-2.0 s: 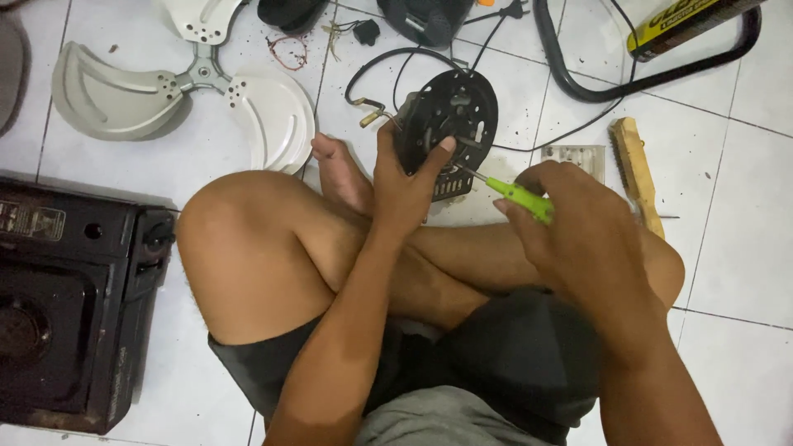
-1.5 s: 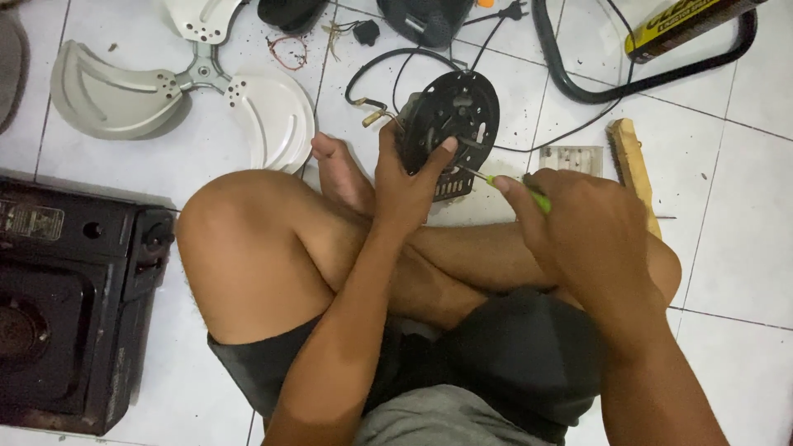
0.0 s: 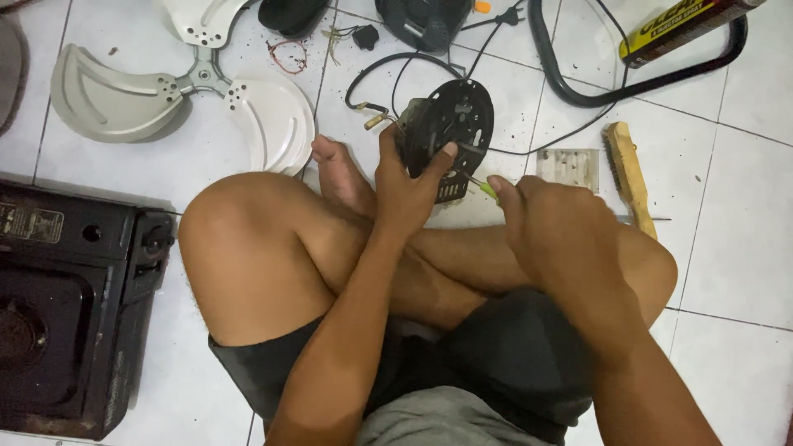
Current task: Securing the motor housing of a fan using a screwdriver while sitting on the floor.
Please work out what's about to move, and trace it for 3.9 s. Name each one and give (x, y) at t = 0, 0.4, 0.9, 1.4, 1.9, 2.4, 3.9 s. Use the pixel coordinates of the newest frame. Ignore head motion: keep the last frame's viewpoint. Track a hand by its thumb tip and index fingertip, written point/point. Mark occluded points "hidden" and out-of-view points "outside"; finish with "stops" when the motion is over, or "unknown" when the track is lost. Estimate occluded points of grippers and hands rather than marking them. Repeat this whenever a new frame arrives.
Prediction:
green-handled screwdriver: (491, 191) (514, 196) (501, 195) (502, 190) (490, 189) (501, 196) (621, 155)
left hand: (448, 152)/(413, 123) (448, 153)/(413, 124) (447, 153)/(410, 124) (446, 153)/(410, 123) (446, 153)/(414, 124) (448, 154)/(418, 125) (438, 141)/(393, 130)
right hand: (500, 183)/(532, 210) (493, 187)/(526, 201) (494, 211)/(520, 193) (493, 193)/(523, 192) (498, 187)/(522, 201) (496, 211)/(523, 192) (633, 166)/(632, 158)

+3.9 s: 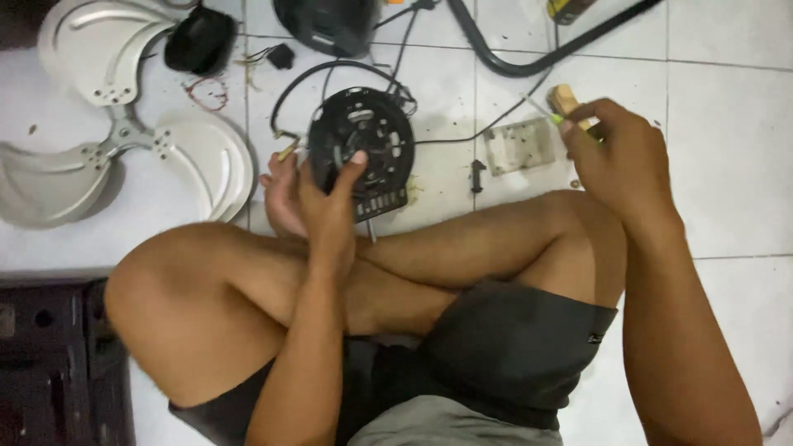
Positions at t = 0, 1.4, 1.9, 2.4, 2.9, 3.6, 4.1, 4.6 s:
black fan motor housing: (362, 149) (353, 161) (368, 156) (383, 150) (383, 146) (389, 148) stops
green-handled screwdriver: (558, 120) (569, 117) (552, 119) (490, 159) (490, 144) (492, 145) (464, 155) (462, 141)
small metal screw: hidden hidden hidden hidden (436, 139) (434, 142) (420, 149) hidden
left hand: (361, 148)/(320, 145) (344, 167)/(323, 153) (361, 151)/(339, 142) (381, 157)/(367, 147) (376, 153)/(364, 134) (379, 155)/(366, 135) (391, 154)/(371, 135) (392, 156)/(368, 134)
right hand: (571, 130)/(570, 120) (553, 121)/(554, 114) (525, 130)/(527, 124) (446, 160)/(446, 150) (448, 152)/(447, 144) (448, 149)/(445, 142) (430, 146)/(428, 143) (434, 154)/(429, 144)

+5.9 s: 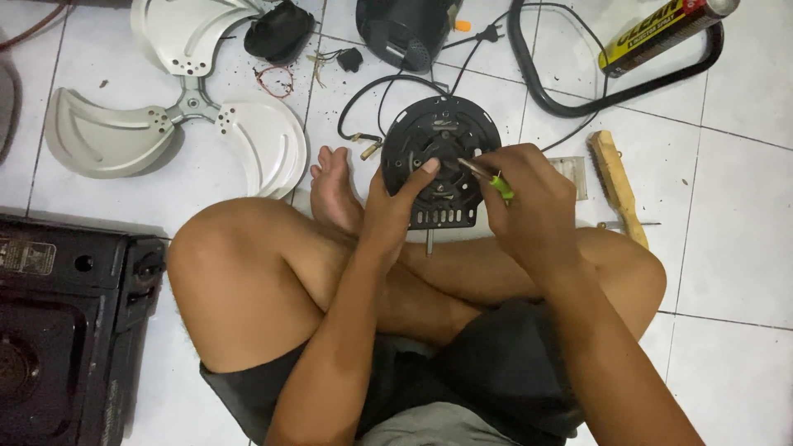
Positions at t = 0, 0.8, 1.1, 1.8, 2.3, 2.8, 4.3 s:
green-handled screwdriver: (496, 183) (495, 183) (492, 182) (489, 185) (488, 189) (492, 181) (518, 193)
right hand: (482, 169)/(480, 159) (481, 170)/(480, 160) (477, 167)/(478, 160) (477, 167)/(477, 159) (473, 168)/(473, 157) (472, 167)/(480, 156) (515, 204)/(500, 172)

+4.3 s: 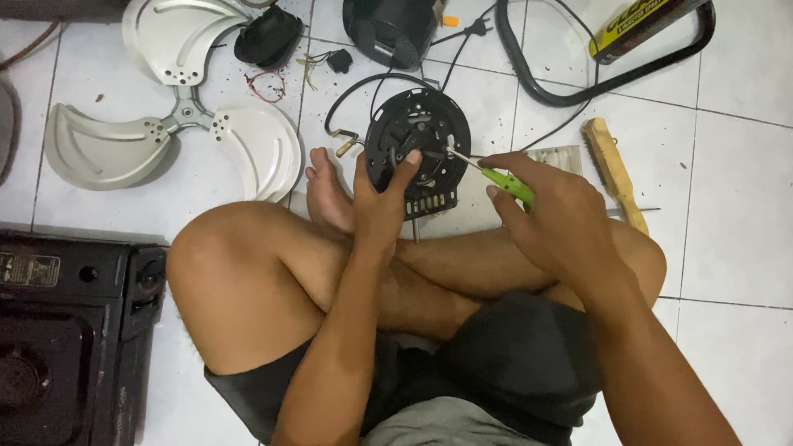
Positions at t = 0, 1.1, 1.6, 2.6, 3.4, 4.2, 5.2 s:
green-handled screwdriver: (504, 182) (494, 153) (488, 152) (490, 149) (484, 151) (483, 152) (476, 157)
left hand: (420, 152)/(394, 140) (422, 150)/(393, 141) (425, 148)/(386, 145) (422, 147)/(381, 150) (419, 148)/(377, 150) (422, 152)/(380, 151) (419, 156)/(380, 157)
right hand: (502, 193)/(486, 162) (500, 164)/(511, 157) (496, 161)/(509, 148) (481, 154)/(508, 140) (497, 163)/(500, 136) (487, 158)/(510, 152) (479, 164)/(498, 146)

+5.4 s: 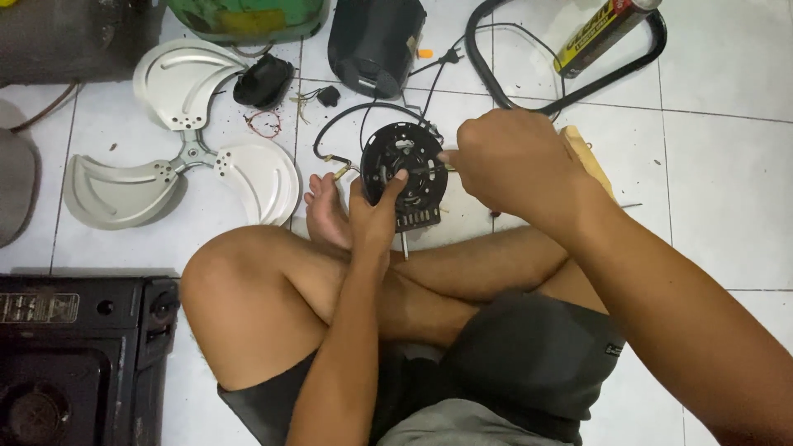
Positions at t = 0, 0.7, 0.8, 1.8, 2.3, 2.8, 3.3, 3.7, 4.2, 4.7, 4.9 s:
black fan motor housing: (404, 173) (402, 176) (403, 176) (392, 188) (389, 190) (390, 188) (387, 190) (386, 188) (390, 191) (396, 186) (405, 180)
green-handled screwdriver: (451, 168) (458, 167) (459, 167) (543, 163) (549, 161) (554, 158) (543, 175) (550, 172) (525, 156) hidden hidden
left hand: (406, 168)/(371, 172) (404, 174)/(373, 174) (406, 173)/(375, 173) (390, 186)/(375, 183) (387, 188)/(371, 182) (390, 187)/(374, 185) (391, 184)/(371, 186) (387, 188)/(309, 186) (391, 180)/(359, 187) (402, 172)/(384, 181) (397, 162)/(387, 171)
right hand: (463, 165)/(482, 159) (466, 180)/(471, 168) (465, 177)/(472, 167) (546, 178)/(544, 166) (548, 172)/(546, 163) (546, 162)/(556, 157) (562, 175)/(562, 175) (565, 175)/(557, 185) (528, 157)/(523, 146) (519, 163)/(512, 159) (518, 167)/(519, 160)

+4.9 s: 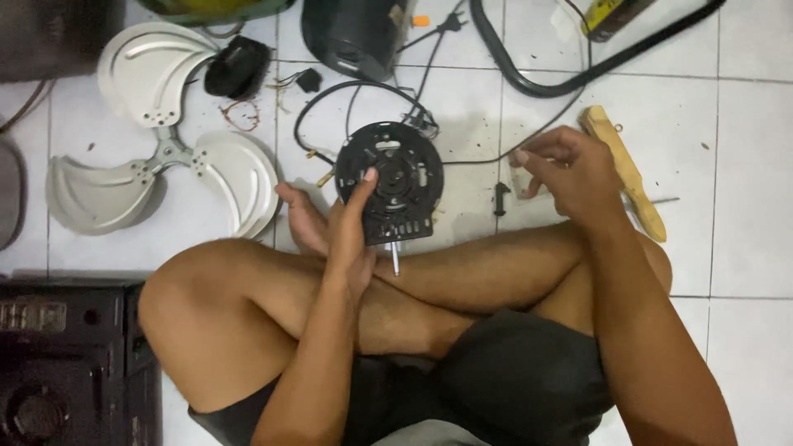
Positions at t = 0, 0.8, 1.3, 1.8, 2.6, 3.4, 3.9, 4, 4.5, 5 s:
black fan motor housing: (389, 180) (394, 176) (384, 176) (380, 165) (351, 177) (342, 169) (338, 175) (335, 172) (323, 173) (321, 152)
left hand: (373, 164)/(372, 167) (347, 157)/(363, 153) (335, 149)/(360, 153) (328, 156)/(344, 145) (298, 171)/(310, 186) (285, 167)/(285, 173) (286, 173)/(301, 166) (283, 171)/(298, 162) (266, 177)/(289, 168) (253, 160)/(284, 146)
right hand: (523, 156)/(527, 147) (389, 167)/(387, 146) (415, 153)/(409, 142) (458, 222)/(457, 215) (404, 242)/(409, 226) (351, 224)/(342, 211) (358, 246)/(366, 220) (354, 236)/(338, 202) (349, 233)/(350, 227) (377, 241)/(382, 227)

